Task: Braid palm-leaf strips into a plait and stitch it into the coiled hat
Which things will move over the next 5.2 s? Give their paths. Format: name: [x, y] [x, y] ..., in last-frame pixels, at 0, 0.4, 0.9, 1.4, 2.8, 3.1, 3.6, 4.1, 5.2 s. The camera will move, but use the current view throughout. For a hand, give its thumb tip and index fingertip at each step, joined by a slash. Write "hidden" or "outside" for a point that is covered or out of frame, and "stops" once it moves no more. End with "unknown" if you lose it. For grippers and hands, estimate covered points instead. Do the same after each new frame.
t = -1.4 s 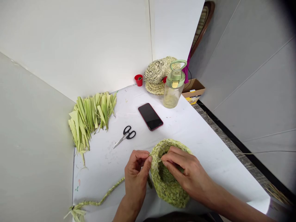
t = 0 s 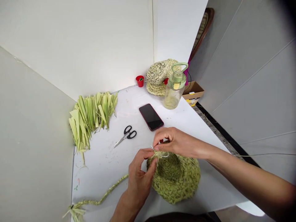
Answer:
green coiled palm-leaf hat: [174, 175] [175, 174] [174, 171] [171, 172] [168, 167] [167, 168] [166, 168] [167, 168] [169, 168]
sewing needle with white thread: [153, 149] [155, 133] [156, 121] [153, 142] [159, 144] [157, 151] [156, 154] stops
left hand: [154, 159]/[156, 157] [156, 158]/[157, 157] [154, 157]/[154, 153] [153, 147]/[151, 144] [151, 155]/[148, 147] [150, 155]/[149, 150] [151, 155]/[147, 150] [153, 155]/[148, 151] [155, 155]/[152, 156]
right hand: [155, 148]/[155, 153] [147, 137]/[150, 141] [160, 122]/[160, 126] [154, 138]/[154, 142] [171, 148]/[160, 144] [167, 155]/[160, 156] [164, 156]/[160, 162] [166, 158]/[163, 164] [164, 154]/[161, 160]

